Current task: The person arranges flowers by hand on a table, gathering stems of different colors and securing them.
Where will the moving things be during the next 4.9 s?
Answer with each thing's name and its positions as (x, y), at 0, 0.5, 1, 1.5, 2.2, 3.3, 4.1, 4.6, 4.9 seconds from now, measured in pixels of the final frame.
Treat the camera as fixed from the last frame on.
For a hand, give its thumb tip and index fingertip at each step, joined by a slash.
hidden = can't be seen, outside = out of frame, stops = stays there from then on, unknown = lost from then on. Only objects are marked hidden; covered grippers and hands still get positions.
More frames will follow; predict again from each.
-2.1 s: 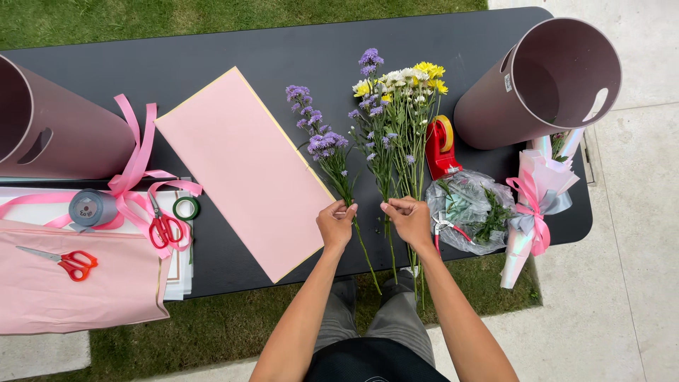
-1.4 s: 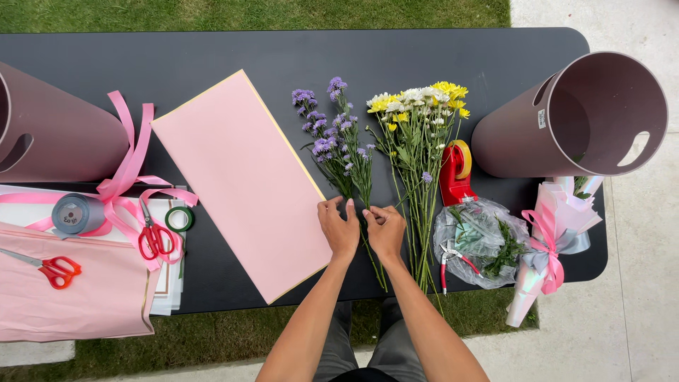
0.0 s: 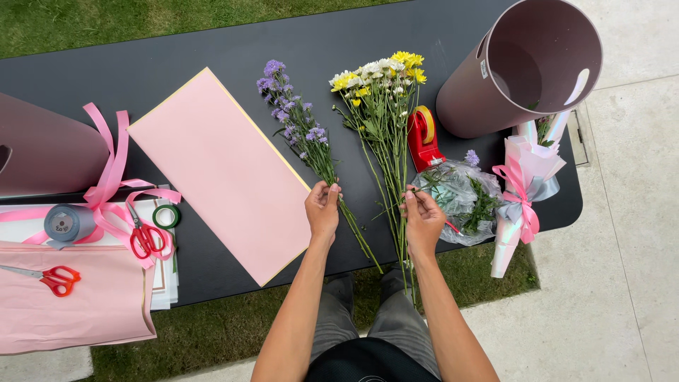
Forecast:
purple flower stem: (316, 154) (380, 163) (387, 173) (381, 181) (390, 174) (361, 180) (369, 197) (365, 229) (350, 224)
left hand: (334, 187)/(337, 182) (381, 203)/(381, 200) (391, 212)/(387, 213) (393, 213)/(387, 216) (395, 214)/(387, 209) (380, 217)/(381, 211) (430, 232)/(425, 225) (422, 240)/(420, 236) (394, 232)/(406, 226)
right hand: (409, 193)/(409, 187) (392, 207)/(395, 195) (402, 212)/(404, 199) (414, 202)/(415, 192) (398, 215)/(398, 204) (396, 237)/(393, 230) (431, 232)/(422, 230) (439, 243)/(429, 244) (438, 198)/(437, 186)

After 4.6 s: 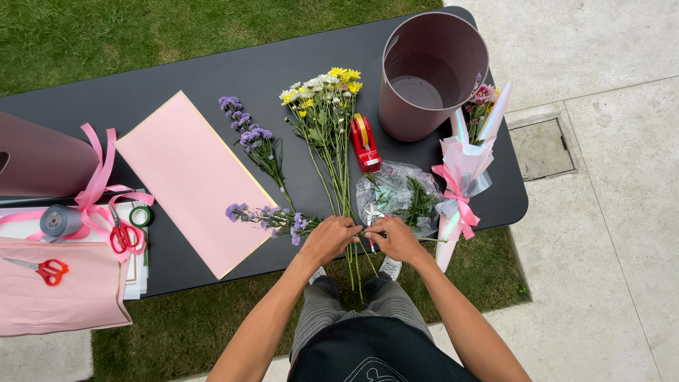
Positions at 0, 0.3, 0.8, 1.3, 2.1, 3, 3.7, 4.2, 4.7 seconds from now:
purple flower stem: (302, 224) (297, 222) (275, 240) (271, 235) (269, 241) (277, 230) (293, 223) (292, 224) (298, 226)
left hand: (358, 235)/(359, 232) (339, 230)/(351, 224) (321, 240)/(330, 229) (318, 235)/(326, 227) (313, 239)/(321, 230) (325, 226)/(329, 221) (344, 210)/(343, 204) (346, 211)/(354, 206) (352, 200)/(357, 196)
right hand: (369, 235)/(361, 236) (369, 194)/(372, 185) (368, 149)/(373, 154) (386, 177)/(385, 176) (378, 173)/(383, 182) (388, 172)/(387, 172) (353, 217)/(353, 216) (355, 217)/(355, 217) (362, 209)/(363, 207)

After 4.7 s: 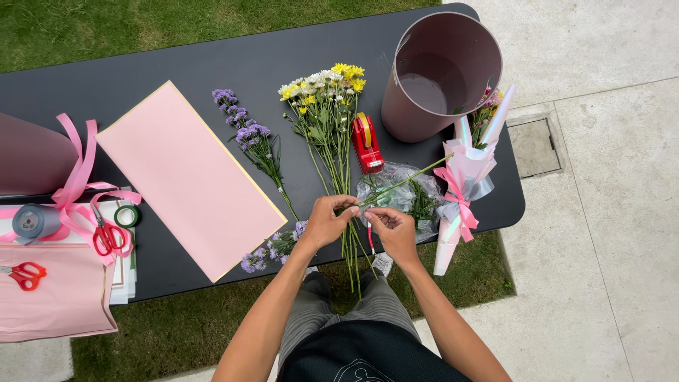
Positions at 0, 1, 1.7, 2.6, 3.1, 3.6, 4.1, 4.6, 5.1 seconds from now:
purple flower stem: (300, 232) (298, 233) (299, 221) (306, 222) (314, 208) (322, 214) (322, 199) (331, 207) (337, 200)
left hand: (357, 207)/(361, 203) (354, 207)/(358, 200) (355, 208)/(360, 203) (367, 195)/(372, 199) (383, 181)/(382, 177) (395, 181)/(397, 185) (396, 178)/(394, 186) (407, 195)/(402, 185) (412, 184)/(408, 183)
right hand: (366, 215)/(367, 213) (365, 217)/(363, 203) (371, 218)/(364, 208) (376, 202)/(375, 198) (391, 191)/(388, 188) (399, 190)/(402, 186) (397, 193)/(402, 187) (408, 195)/(410, 189) (412, 192)/(414, 184)

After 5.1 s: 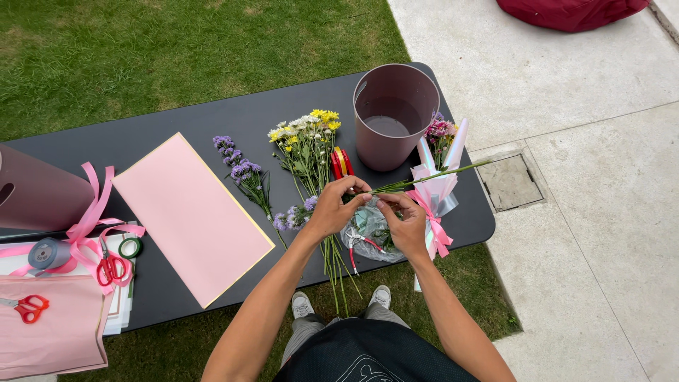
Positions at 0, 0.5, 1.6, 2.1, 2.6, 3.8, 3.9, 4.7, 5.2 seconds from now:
purple flower stem: (311, 210) (307, 220) (306, 219) (298, 198) (275, 201) (271, 183) stops
left hand: (373, 192)/(370, 192) (377, 197)/(375, 190) (374, 191)/(373, 206) (365, 218)/(363, 215) (328, 249)/(334, 229) (282, 315)/(279, 324) (276, 318)/(274, 328) (289, 371)/(292, 366) (279, 314)/(284, 316)
right hand: (376, 203)/(378, 195) (379, 197)/(395, 187) (370, 200)/(380, 190) (374, 234)/(383, 243) (331, 252)/(333, 250) (371, 305)/(370, 314) (381, 326)/(381, 331) (327, 233)/(338, 243) (331, 231)/(330, 231)

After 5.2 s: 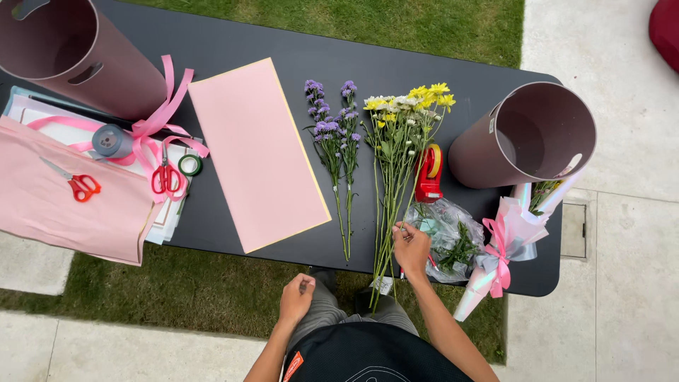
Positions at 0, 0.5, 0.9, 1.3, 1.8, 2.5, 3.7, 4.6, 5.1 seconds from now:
yellow chrysanthemum stem: (420, 154) (429, 155) (424, 175) (427, 188) (404, 181) (402, 173) (347, 161) (341, 159) (351, 159)
white chrysanthemum stem: hidden hidden hidden hidden hidden hidden (403, 170) (380, 147) (399, 154)
left hand: (312, 281)/(315, 285) (403, 221)/(408, 214) (419, 223)/(425, 218) (419, 230)/(422, 224) (414, 232)/(415, 221) (400, 226)/(402, 220) (357, 206)/(359, 204) (355, 206)/(356, 204) (366, 207)/(366, 206)
right hand: (395, 227)/(393, 226) (403, 253)/(411, 249) (399, 275)/(406, 269) (403, 287)/(403, 280) (404, 288)/(407, 279) (384, 271)/(388, 263) (391, 231)/(393, 224) (388, 198)/(388, 191) (390, 235)/(384, 227)

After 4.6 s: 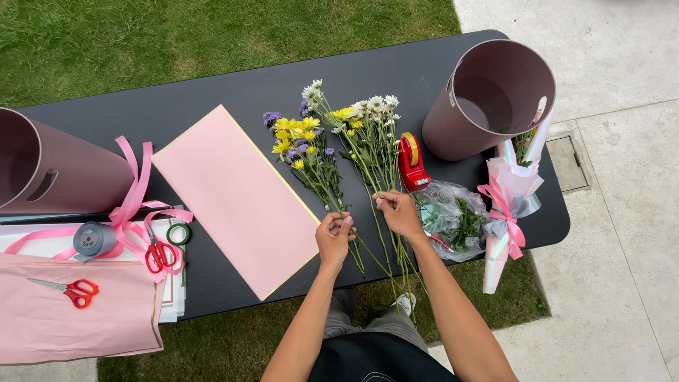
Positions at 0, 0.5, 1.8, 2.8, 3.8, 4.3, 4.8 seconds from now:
yellow chrysanthemum stem: (320, 178) (330, 175) (361, 180) (375, 174) (305, 173) (317, 170) (358, 171)
white chrysanthemum stem: (353, 154) (373, 156) (377, 184) (388, 181) (311, 170) (324, 167) (371, 172)
white chrysanthemum stem with buds: hidden hidden hidden hidden (392, 158) (421, 142) (390, 168)
left hand: (349, 218)/(350, 215) (360, 216)/(360, 214) (383, 228)/(385, 221) (394, 221)/(396, 215) (329, 218)/(332, 214) (346, 212)/(350, 210) (383, 220)/(386, 219)
right hand: (378, 199)/(376, 192) (393, 235)/(384, 230) (396, 258)/(392, 246) (393, 244)/(388, 234) (401, 211)/(403, 208) (418, 217)/(419, 207) (399, 248)/(399, 238)

